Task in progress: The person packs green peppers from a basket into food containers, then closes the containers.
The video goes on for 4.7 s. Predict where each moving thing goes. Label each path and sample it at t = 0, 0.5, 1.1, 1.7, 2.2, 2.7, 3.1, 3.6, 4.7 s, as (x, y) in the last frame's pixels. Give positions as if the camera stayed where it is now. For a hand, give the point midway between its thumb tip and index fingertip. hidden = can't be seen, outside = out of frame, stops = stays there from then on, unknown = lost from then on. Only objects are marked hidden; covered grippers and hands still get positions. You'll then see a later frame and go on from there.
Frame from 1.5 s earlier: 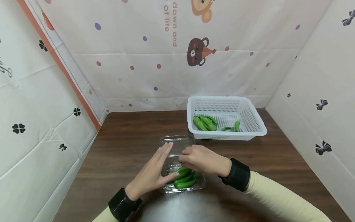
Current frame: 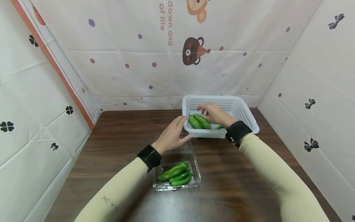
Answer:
small green pepper: (230, 126) (230, 126) (230, 126) (230, 126) (230, 126) (230, 126) (230, 126) (230, 128) (221, 111)
left hand: (190, 126) (191, 125) (193, 125) (194, 126) (193, 125) (193, 123) (193, 124) (193, 124) (200, 124)
right hand: (200, 114) (204, 114) (217, 114) (231, 119) (232, 120) (230, 123) (231, 125) (231, 126) (218, 109)

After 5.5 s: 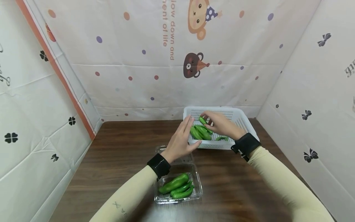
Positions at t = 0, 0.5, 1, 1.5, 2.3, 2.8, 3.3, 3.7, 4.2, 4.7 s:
small green pepper: (205, 123) (197, 129) (194, 134) (188, 141) (183, 155) (180, 166) (177, 178) (177, 184) stops
left hand: (198, 130) (194, 132) (191, 136) (184, 144) (174, 158) (169, 167) (166, 175) (166, 178) (167, 180) (167, 180)
right hand: (204, 122) (196, 129) (193, 135) (188, 143) (184, 157) (179, 170) (176, 181) (176, 188) stops

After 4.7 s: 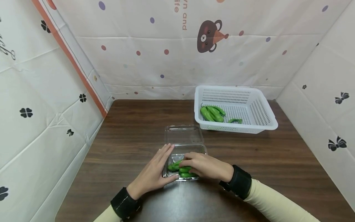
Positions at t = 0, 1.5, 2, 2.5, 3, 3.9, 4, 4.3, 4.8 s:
left hand: (176, 163) (177, 153) (188, 140) (199, 127) (204, 119) (207, 117) stops
right hand: (185, 172) (184, 164) (186, 143) (199, 119) (210, 103) (219, 105) (219, 106) (221, 109) (219, 111)

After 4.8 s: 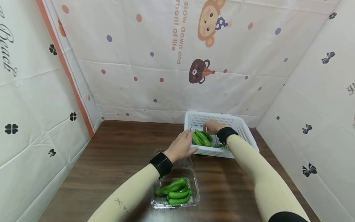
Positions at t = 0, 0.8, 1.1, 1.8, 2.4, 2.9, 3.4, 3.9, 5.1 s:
slender curved green pepper: (207, 135) (207, 135) (207, 135) (206, 134) (206, 128) (205, 122) (204, 128) (202, 131) (191, 143)
left hand: (197, 140) (196, 141) (197, 141) (197, 141) (201, 139) (202, 134) (202, 135) (199, 135) (185, 145)
right hand: (207, 134) (206, 136) (207, 136) (208, 137) (210, 132) (208, 127) (204, 130) (203, 133) (193, 147)

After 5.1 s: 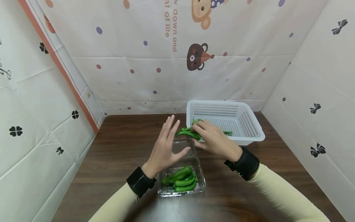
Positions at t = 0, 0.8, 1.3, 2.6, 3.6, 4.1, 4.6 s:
slender curved green pepper: (190, 133) (180, 149) (175, 166) (170, 173) (173, 172) stops
right hand: (194, 137) (184, 152) (177, 165) (177, 172) (179, 169) (181, 153) (190, 129)

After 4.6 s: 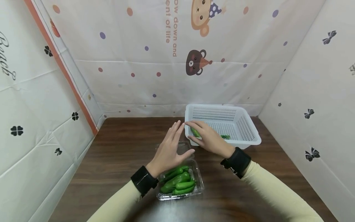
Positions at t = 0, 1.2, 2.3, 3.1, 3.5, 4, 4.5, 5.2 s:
thick green pepper: (204, 130) (204, 130) (204, 130) (203, 132) (204, 132) (204, 126) (200, 117) (198, 122)
left hand: (190, 138) (195, 131) (195, 131) (195, 132) (194, 133) (196, 132) stops
right hand: (188, 131) (202, 121) (204, 129) (204, 129) (205, 130) (207, 126) (206, 119) (202, 124)

